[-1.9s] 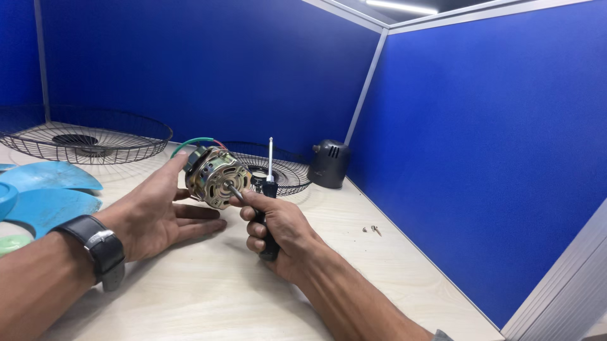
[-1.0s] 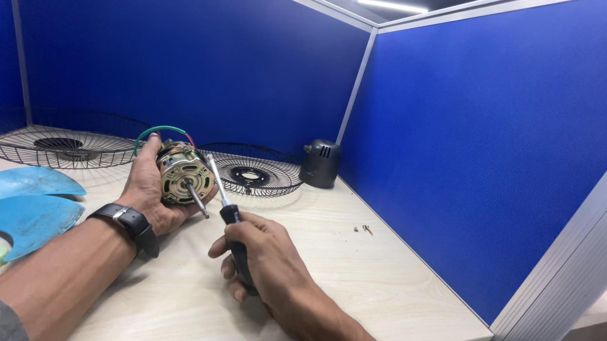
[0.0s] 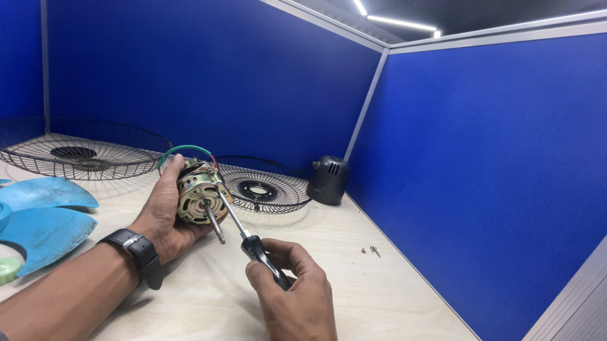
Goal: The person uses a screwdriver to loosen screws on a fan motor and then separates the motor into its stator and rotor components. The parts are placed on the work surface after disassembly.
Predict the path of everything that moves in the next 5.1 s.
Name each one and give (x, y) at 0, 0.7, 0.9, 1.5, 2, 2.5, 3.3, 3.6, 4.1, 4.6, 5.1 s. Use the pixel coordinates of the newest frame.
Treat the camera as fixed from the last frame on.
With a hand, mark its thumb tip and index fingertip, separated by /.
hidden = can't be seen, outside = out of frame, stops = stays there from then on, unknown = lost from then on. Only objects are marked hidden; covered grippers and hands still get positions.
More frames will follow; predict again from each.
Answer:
metal fan motor with green and red wires: (201, 196) (205, 195) (206, 196) (213, 202) stops
black-handled screwdriver: (252, 246) (251, 245) (256, 242) (255, 235) (264, 240) stops
left hand: (178, 159)/(205, 174) (184, 159)/(211, 171) (186, 160)/(211, 174) (199, 162)/(219, 179) (206, 167)/(222, 187) (209, 168)/(209, 186) (209, 169)/(196, 186) (208, 169)/(209, 187) stops
right hand: (251, 263)/(262, 249) (256, 266)/(265, 245) (261, 267)/(269, 247) (255, 248)/(265, 237) (274, 253)/(276, 253) (259, 250)/(269, 268) (271, 248)/(270, 264) (263, 259)/(276, 261) (255, 262)/(276, 257) (251, 270)/(283, 255) (274, 249)/(269, 273)

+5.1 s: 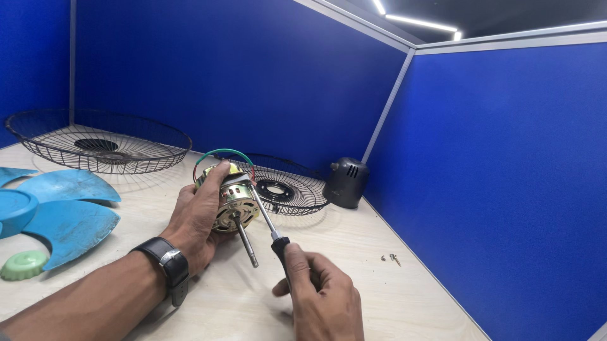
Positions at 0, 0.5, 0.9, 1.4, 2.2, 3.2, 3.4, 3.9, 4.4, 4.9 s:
left hand: (226, 164)/(231, 184) (224, 164)/(242, 181) (221, 163)/(237, 184) (226, 165)/(243, 186) (221, 168)/(240, 185) (226, 165)/(242, 182) (222, 164)/(243, 181) (238, 174)/(244, 187) stops
right hand: (293, 253)/(287, 275) (290, 249)/(286, 285) (285, 254)/(285, 276) (287, 261)/(296, 267) (285, 255)/(295, 261) (281, 269)/(299, 271) (294, 253)/(284, 282) (289, 256)/(299, 270) (286, 266)/(306, 265) (283, 270)/(308, 263)

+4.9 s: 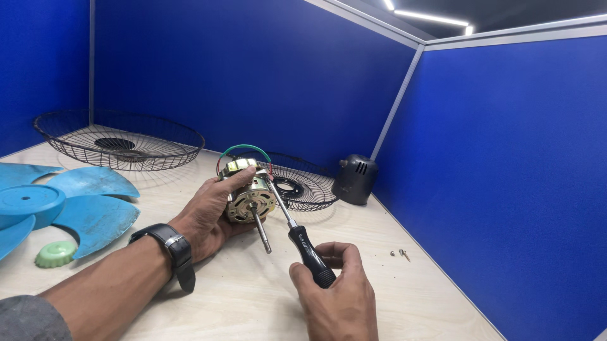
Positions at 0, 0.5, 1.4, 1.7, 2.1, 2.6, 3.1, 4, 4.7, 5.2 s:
metal fan motor with green and red wires: (249, 193) (248, 192) (242, 191) (240, 186) (238, 187) (237, 189) (238, 190) (239, 190) (240, 190) (245, 193)
left hand: (251, 170)/(256, 179) (252, 167)/(257, 179) (245, 165)/(247, 176) (242, 161)/(229, 173) (239, 161)/(229, 174) (240, 164)/(227, 174) (240, 164)/(232, 176) (242, 166)/(246, 182) (243, 165)/(248, 178) (249, 170)/(254, 183)
right hand: (295, 263)/(319, 257) (314, 243)/(314, 253) (303, 256)/(327, 250) (308, 251)/(321, 251) (306, 260)/(328, 248) (322, 237)/(315, 261) (310, 251)/(321, 258) (298, 248)/(317, 249) (308, 247)/(316, 259) (298, 253)/(320, 255)

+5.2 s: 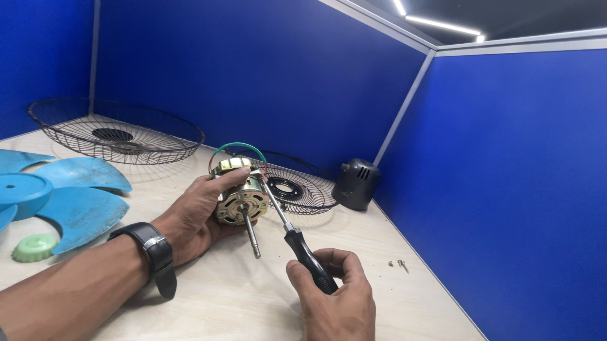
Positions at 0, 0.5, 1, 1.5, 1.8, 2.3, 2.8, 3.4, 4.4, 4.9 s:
right hand: (291, 260)/(315, 262) (297, 257)/(304, 266) (295, 252)/(311, 263) (296, 270)/(319, 263) (307, 246)/(304, 272) (300, 252)/(319, 258) (290, 266)/(315, 266) (294, 269)/(322, 257) (303, 251)/(294, 289) (296, 254)/(302, 271)

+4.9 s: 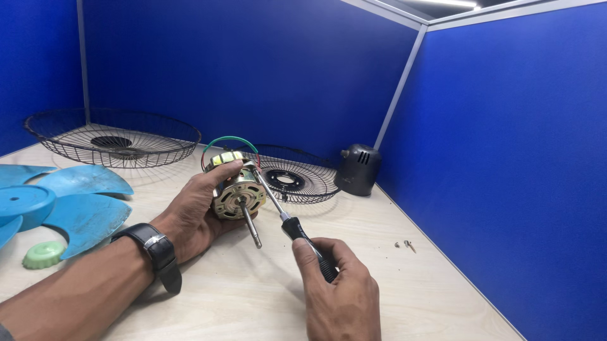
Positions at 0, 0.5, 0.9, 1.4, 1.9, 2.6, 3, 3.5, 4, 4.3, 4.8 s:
black-handled screwdriver: (292, 227) (292, 226) (289, 226) (290, 231) (290, 234) (290, 235) (287, 239) (281, 241) (278, 243) stops
left hand: (239, 163)/(245, 176) (237, 158)/(246, 175) (244, 162)/(243, 174) (251, 168)/(248, 177) (250, 168)/(246, 177) (256, 170)/(254, 178) (252, 171)/(247, 171) (234, 155)/(236, 172) (234, 160)/(237, 174) stops
right hand: (301, 244)/(308, 260) (292, 250)/(310, 249) (287, 262)/(318, 245) (299, 246)/(301, 257) (287, 245)/(293, 255) (288, 255)/(301, 238) (299, 236)/(284, 255) (277, 260)/(288, 254) (276, 248)/(278, 260) (271, 264)/(289, 255) (274, 263)/(286, 251)

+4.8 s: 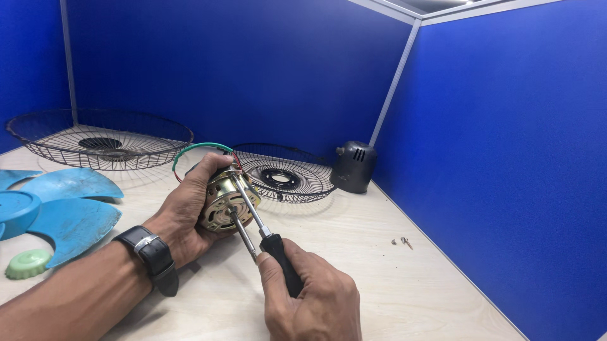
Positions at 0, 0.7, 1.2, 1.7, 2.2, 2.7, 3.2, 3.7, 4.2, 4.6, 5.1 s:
right hand: (269, 263)/(281, 250) (268, 263)/(276, 256) (290, 240)/(274, 271) (265, 245)/(286, 240) (283, 256)/(294, 239) (296, 240)/(272, 259) (278, 239)/(289, 243) (294, 241)/(275, 259) (311, 232)/(281, 262) (280, 246)/(289, 253) (289, 232)/(271, 260)

